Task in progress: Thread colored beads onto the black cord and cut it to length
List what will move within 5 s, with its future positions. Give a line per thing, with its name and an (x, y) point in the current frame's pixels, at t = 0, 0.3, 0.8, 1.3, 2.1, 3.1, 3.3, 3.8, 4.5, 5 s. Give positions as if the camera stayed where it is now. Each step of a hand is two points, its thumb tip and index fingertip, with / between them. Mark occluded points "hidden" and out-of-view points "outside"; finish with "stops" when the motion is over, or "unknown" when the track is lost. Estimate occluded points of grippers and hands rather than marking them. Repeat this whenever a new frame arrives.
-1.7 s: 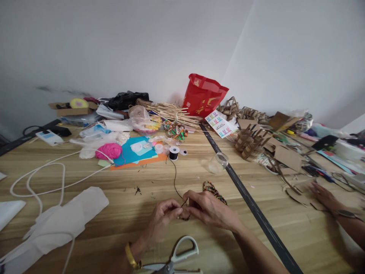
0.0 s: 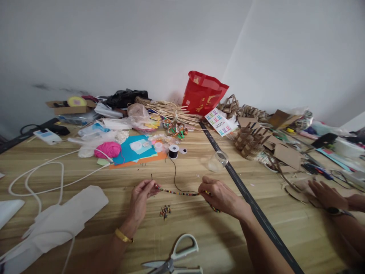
black cord strung with colored beads: (178, 193) (177, 191) (180, 202) (181, 220) (179, 225) (177, 221) (177, 220) (177, 223) (178, 220) (176, 228)
left hand: (156, 182)/(155, 184) (155, 182)/(153, 182) (162, 185)/(160, 187) (188, 214)/(184, 216) (185, 214)/(182, 216) (183, 207)/(181, 210) (183, 207)/(181, 210) (185, 209)/(181, 212) (184, 205)/(178, 207) (186, 208)/(180, 211)
right hand: (203, 191)/(203, 197) (204, 192)/(202, 197) (202, 197)/(200, 201) (190, 212)/(188, 214) (189, 205)/(186, 205) (188, 205)/(187, 209) (189, 204)/(188, 208) (186, 207)/(183, 209) (190, 206)/(186, 209) (188, 210)/(184, 212)

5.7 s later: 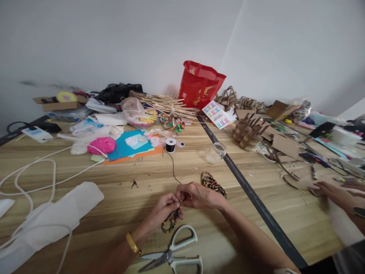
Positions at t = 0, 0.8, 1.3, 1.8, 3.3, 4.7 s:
black cord strung with colored beads: (170, 221) (173, 215) (173, 214) (174, 213) (173, 220) (175, 217)
right hand: (183, 204)/(179, 202) (184, 195)/(183, 197) (183, 196)/(182, 197) (185, 198)/(183, 198) (188, 201)/(182, 202) (186, 195)/(180, 196)

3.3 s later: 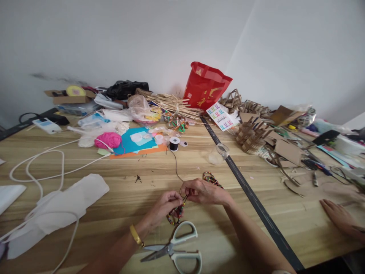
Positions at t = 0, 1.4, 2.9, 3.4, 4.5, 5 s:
black cord strung with colored beads: (176, 215) (177, 212) (175, 206) (182, 201) (184, 200) (185, 199)
left hand: (186, 200)/(182, 204) (186, 199)/(181, 204) (184, 196)/(180, 199) (186, 201)/(179, 201) (178, 199)/(182, 205) (180, 197)/(182, 200)
right hand: (190, 198)/(184, 198) (189, 192)/(183, 192) (183, 204)/(180, 208) (185, 205)/(185, 204) (185, 199)/(181, 198) (188, 196)/(187, 196)

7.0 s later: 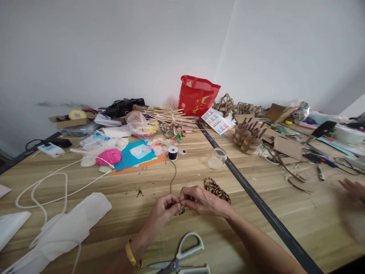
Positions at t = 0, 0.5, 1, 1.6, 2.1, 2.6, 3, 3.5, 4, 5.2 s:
black cord strung with colored beads: (180, 209) (178, 209) (178, 217) (178, 218) (177, 213) (178, 212) (177, 214) (176, 211) (175, 208) (178, 205)
left hand: (185, 205)/(180, 208) (182, 203)/(178, 205) (183, 206)/(181, 208) (183, 207)/(181, 209) (183, 202)/(179, 205) (184, 204)/(179, 206) (182, 202)/(179, 205) (180, 199)/(179, 203) (180, 198)/(179, 203) (178, 205)/(183, 204)

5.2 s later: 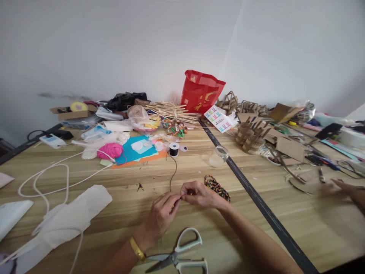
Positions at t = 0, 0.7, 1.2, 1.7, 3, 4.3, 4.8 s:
left hand: (178, 201)/(183, 199) (180, 199)/(182, 202) (182, 199)/(178, 201) (178, 198)/(180, 200) (175, 198)/(178, 203) (173, 200)/(176, 205) (176, 197)/(177, 201)

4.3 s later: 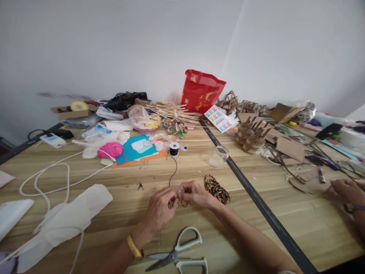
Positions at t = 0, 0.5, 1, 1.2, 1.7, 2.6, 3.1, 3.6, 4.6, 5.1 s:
left hand: (173, 199)/(176, 204) (176, 197)/(178, 200) (174, 195)/(177, 198) (174, 195)/(176, 198) (174, 197)/(176, 200) (179, 204)/(174, 204) (176, 203)/(178, 203) (179, 203)/(179, 206) (176, 202)/(177, 210) (180, 196)/(179, 202)
right hand: (176, 198)/(179, 199) (179, 195)/(179, 196) (180, 194)/(179, 196) (179, 195)/(179, 196) (178, 196)/(178, 197) (184, 200)/(181, 201) (184, 200)/(182, 202) (184, 200)/(182, 202) (186, 195)/(186, 199) (186, 197)/(184, 200)

